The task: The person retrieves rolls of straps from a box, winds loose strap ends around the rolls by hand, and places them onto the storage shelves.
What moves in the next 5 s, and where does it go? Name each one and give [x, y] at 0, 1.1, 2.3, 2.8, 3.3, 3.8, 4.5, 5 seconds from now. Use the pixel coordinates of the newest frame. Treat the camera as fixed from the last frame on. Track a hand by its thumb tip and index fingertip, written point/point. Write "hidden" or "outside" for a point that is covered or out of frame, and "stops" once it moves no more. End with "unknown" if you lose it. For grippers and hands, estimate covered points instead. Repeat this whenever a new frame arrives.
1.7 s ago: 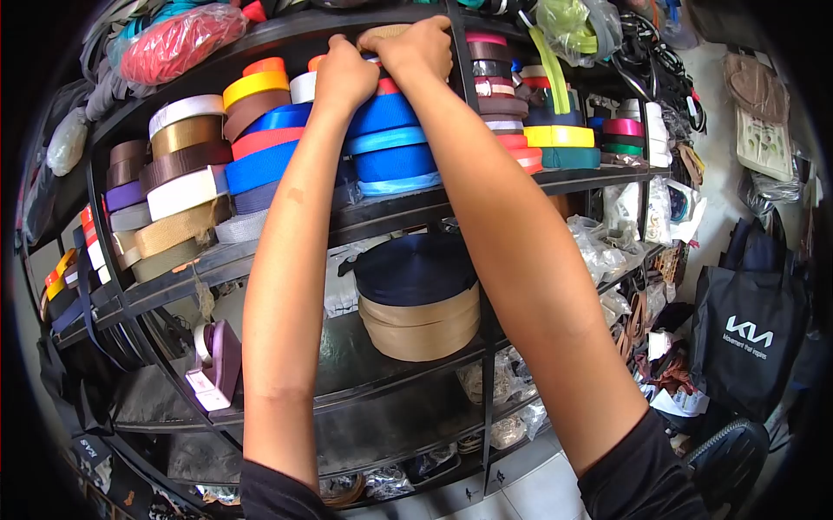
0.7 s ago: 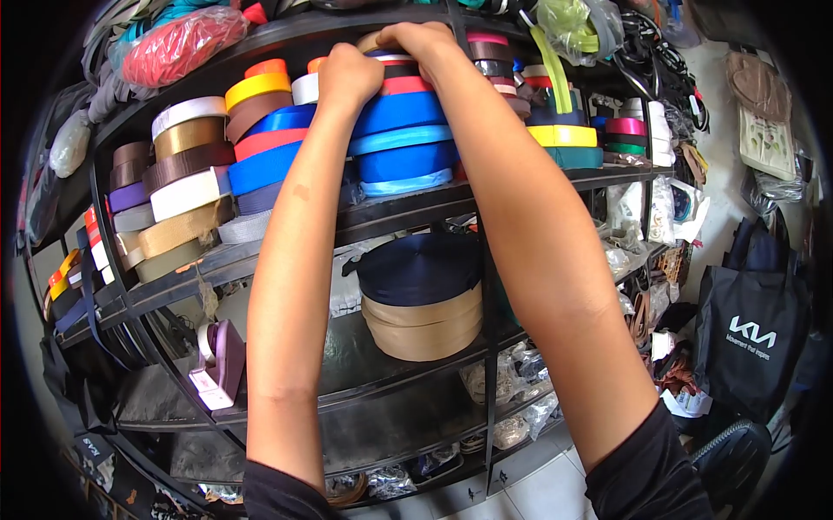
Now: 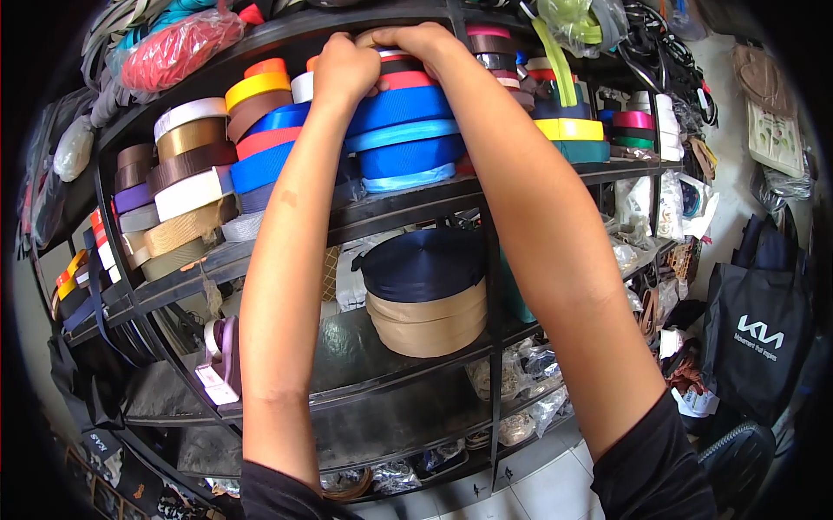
large silvery-white strap roll: hidden hidden outside outside outside outside [344, 487] [320, 456]
left hand: [366, 53]/[362, 48] [273, 478]/[268, 457] outside outside outside outside/[209, 495] [271, 509]/[274, 479] [248, 472]/[248, 446]
right hand: [374, 39]/[391, 40] [464, 480]/[446, 473] outside outside outside [272, 502]/[262, 471] [371, 428]/[355, 411] [363, 388]/[335, 379]

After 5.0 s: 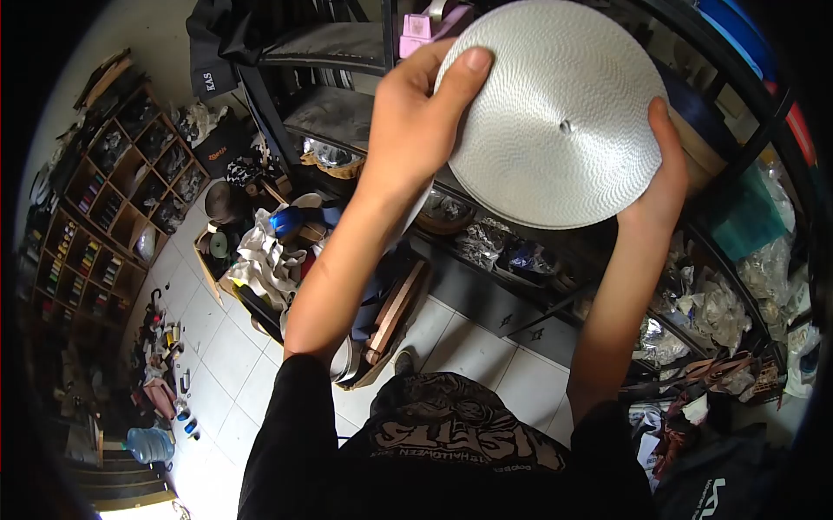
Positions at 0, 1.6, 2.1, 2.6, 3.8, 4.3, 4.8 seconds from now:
large silvery-white strap roll: [558, 118] hidden hidden hidden [100, 419] [147, 410] [160, 381]

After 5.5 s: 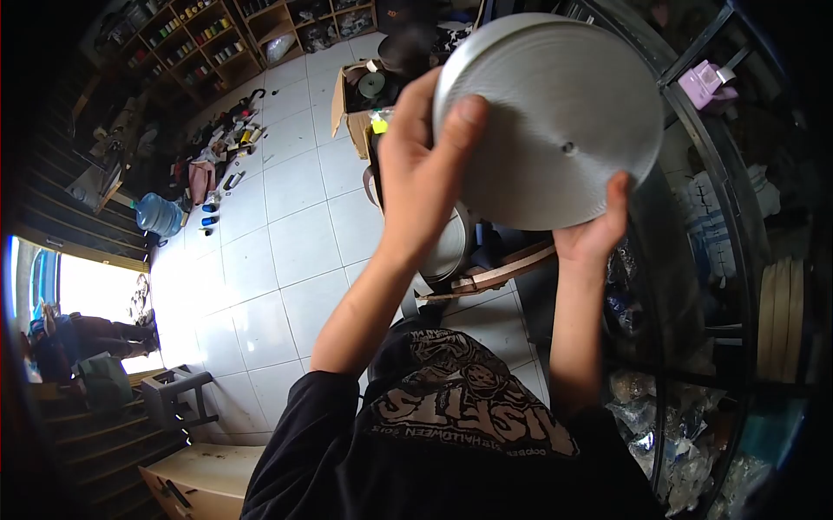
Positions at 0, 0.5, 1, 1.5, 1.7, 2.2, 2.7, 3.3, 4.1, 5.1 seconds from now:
large silvery-white strap roll: [556, 130] [650, 164] [584, 190] [619, 170] [620, 181] [662, 182] [676, 171] [702, 142] [453, 18] [343, 25]
left hand: [480, 100]/[459, 77] [594, 165]/[574, 125] [565, 144]/[555, 115] [577, 106]/[570, 96] [594, 116]/[587, 103] [636, 107]/[629, 86] [627, 72]/[626, 79] [629, 66]/[619, 63] outside outside
right hand: [626, 176]/[594, 133] [669, 230]/[644, 186] [623, 215]/[618, 193] [639, 227]/[623, 191] [676, 241]/[662, 190] [737, 209]/[704, 168] [759, 224]/[728, 171] [492, 277]/[480, 211] [649, 113]/[651, 71] [751, 241]/[764, 205]

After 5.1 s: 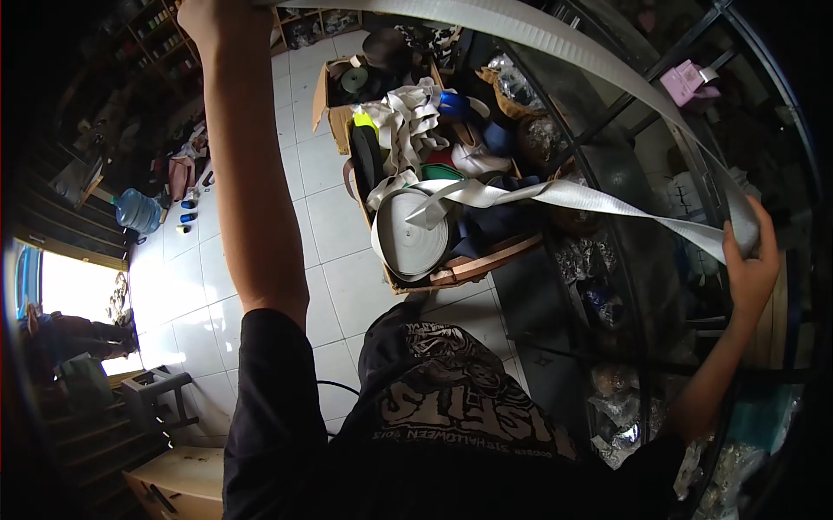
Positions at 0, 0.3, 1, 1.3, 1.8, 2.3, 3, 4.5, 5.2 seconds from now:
large silvery-white strap roll: [336, 10] [313, 15] [211, 24] [172, 41] [178, 47] [160, 63] [143, 96] [129, 117] [134, 163]
left hand: outside outside [147, 54]/[164, 46] [146, 60]/[124, 76] [126, 82]/[127, 89] [108, 104]/[109, 100] [92, 147]/[96, 136] [123, 160]/[89, 163] [125, 180]/[92, 187]
right hand: [732, 227]/[745, 192] [721, 96]/[733, 75] [469, 195]/[461, 181] [451, 201]/[429, 197] [527, 145]/[521, 148] [482, 154]/[494, 177] [381, 268]/[377, 209] [414, 153]/[404, 153] [352, 61]/[347, 54]

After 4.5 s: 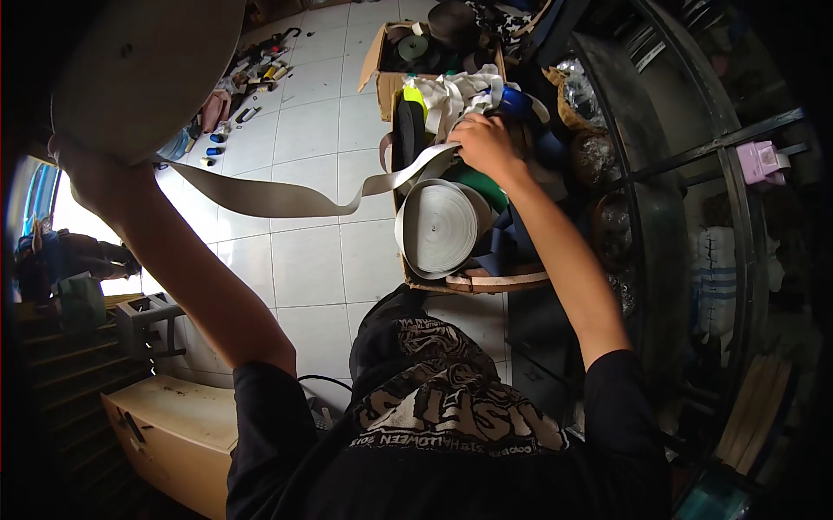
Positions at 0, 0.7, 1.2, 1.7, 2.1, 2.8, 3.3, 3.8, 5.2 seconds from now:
large silvery-white strap roll: [141, 65] [142, 116] [150, 108] [161, 99] [235, 33] [755, 152] [789, 381] [754, 412] [707, 404]
left hand: [129, 113]/[90, 117] [131, 134]/[93, 141] unknown
right hand: [462, 146]/[451, 143] [414, 31]/[410, 23] unknown

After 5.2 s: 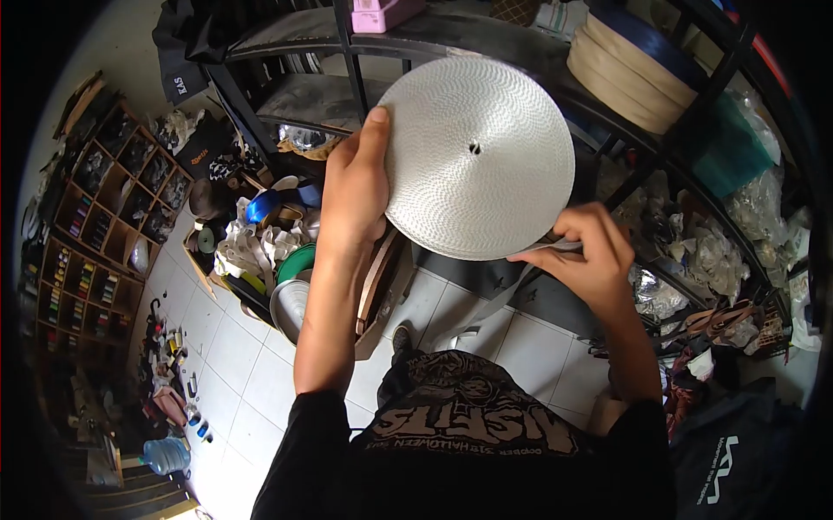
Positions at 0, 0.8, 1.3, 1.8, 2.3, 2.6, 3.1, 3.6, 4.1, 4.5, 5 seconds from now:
large silvery-white strap roll: [475, 156] [491, 250] [445, 268] [443, 257] [465, 149] [482, 171] [492, 232] [507, 140] [499, 46] [534, 109] [540, 161]
left hand: [377, 105]/[407, 124] [517, 254]/[515, 173] [476, 260]/[471, 218] [469, 243]/[467, 205] [360, 75]/[375, 82] [380, 123]/[404, 122] [516, 177]/[503, 172] [471, 61]/[460, 74] [385, 42]/[408, 36] [455, 57]/[467, 61] [536, 101]/[529, 95]
right hand: [521, 253]/[551, 218] [545, 257]/[486, 231] [491, 238]/[470, 283] [502, 237]/[481, 269] [552, 183]/[571, 118] [580, 157]/[566, 126] [538, 190]/[542, 143] [568, 122]/[573, 63] [487, 118]/[592, 117] [598, 134]/[624, 101] [577, 143]/[575, 101]

